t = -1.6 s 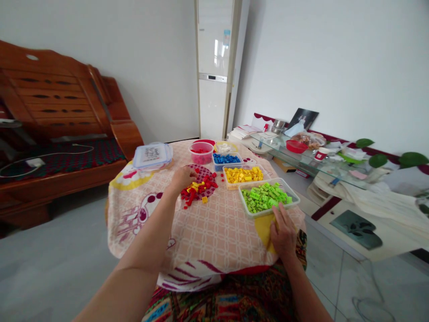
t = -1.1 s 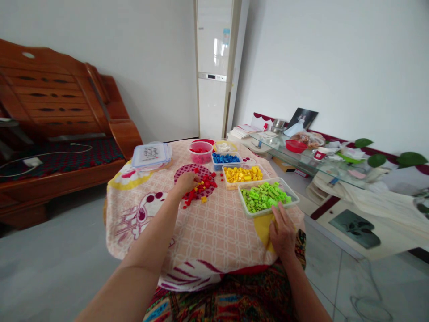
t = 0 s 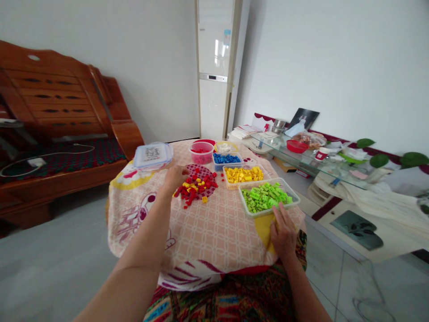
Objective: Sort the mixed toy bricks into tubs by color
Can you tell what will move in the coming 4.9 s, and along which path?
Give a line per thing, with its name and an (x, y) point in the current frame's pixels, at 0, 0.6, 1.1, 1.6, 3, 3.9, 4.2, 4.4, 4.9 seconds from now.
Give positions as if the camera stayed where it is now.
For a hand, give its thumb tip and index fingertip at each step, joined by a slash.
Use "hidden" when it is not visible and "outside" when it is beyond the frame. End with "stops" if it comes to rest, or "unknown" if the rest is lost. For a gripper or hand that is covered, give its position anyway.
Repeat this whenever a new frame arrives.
clear tub of green bricks: (268, 197) (268, 197) (268, 197) (268, 197) (268, 197) (269, 198) (269, 197) (262, 200) (259, 200)
left hand: (187, 177)/(190, 175) (190, 182)/(190, 182) (228, 175)/(232, 172) (211, 173)/(217, 169) (219, 169)/(222, 164) (176, 187)/(177, 187) (185, 185)/(187, 186) (190, 185)/(191, 184) (170, 191)/(171, 186)
right hand: (275, 221)/(273, 205) (275, 221)/(273, 205) (275, 222)/(273, 205) (275, 222)/(273, 205) (276, 222)/(273, 206) (272, 214)/(268, 209) (269, 214)/(265, 212) (263, 215)/(260, 214) (260, 220)/(256, 212)

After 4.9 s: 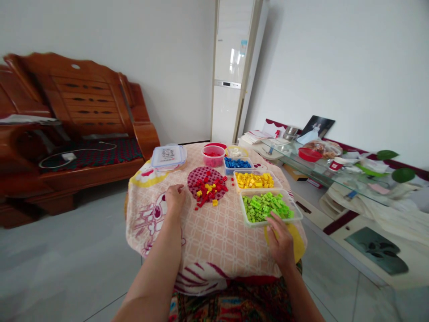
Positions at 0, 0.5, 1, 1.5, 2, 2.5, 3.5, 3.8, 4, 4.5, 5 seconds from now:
left hand: (182, 191)/(183, 186) (199, 192)/(200, 187) (203, 186)/(205, 183) (215, 184)/(219, 181) (239, 175)/(243, 169) (206, 184)/(209, 182) (240, 175)/(245, 171) (213, 177)/(216, 174) (211, 185)/(213, 185) (211, 184)/(213, 185) (238, 180)/(242, 179)
right hand: (270, 228)/(265, 220) (272, 221)/(268, 213) (266, 205)/(263, 202) (267, 216)/(263, 210) stops

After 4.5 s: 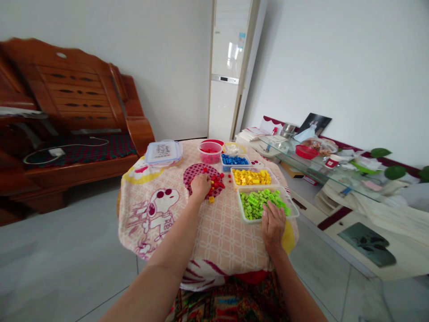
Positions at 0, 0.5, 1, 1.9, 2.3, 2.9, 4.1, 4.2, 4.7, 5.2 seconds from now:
left hand: (208, 180)/(209, 181) (235, 177)/(240, 176) (231, 173)/(237, 166) (214, 178)/(216, 177) (235, 178)/(240, 176) (205, 177)/(209, 175) (229, 176)/(234, 172) (232, 175)/(238, 170) (204, 185)/(208, 185) (206, 186)/(211, 187)

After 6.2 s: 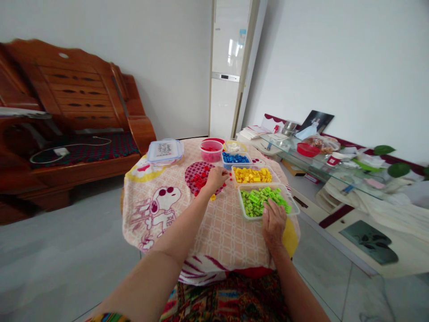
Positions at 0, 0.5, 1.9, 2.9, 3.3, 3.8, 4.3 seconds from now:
yellow square brick: (213, 197) hidden (217, 189) (222, 182) stops
left hand: (226, 176)/(228, 176) (236, 170)/(239, 168) (214, 195)/(217, 196) unknown

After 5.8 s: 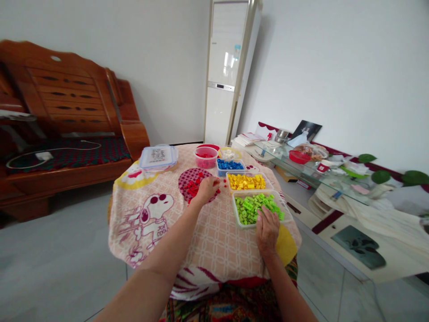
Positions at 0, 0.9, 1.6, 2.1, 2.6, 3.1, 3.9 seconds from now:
pile of red bricks: (196, 189) (199, 193) (206, 188) (200, 185) (199, 186) (199, 187) (204, 185)
left hand: (217, 186)/(220, 185) (192, 206)/(187, 195) (208, 190)/(210, 184) (217, 189)/(218, 190) (225, 186)/(225, 182) (210, 179)/(211, 179) (199, 180)/(197, 173)

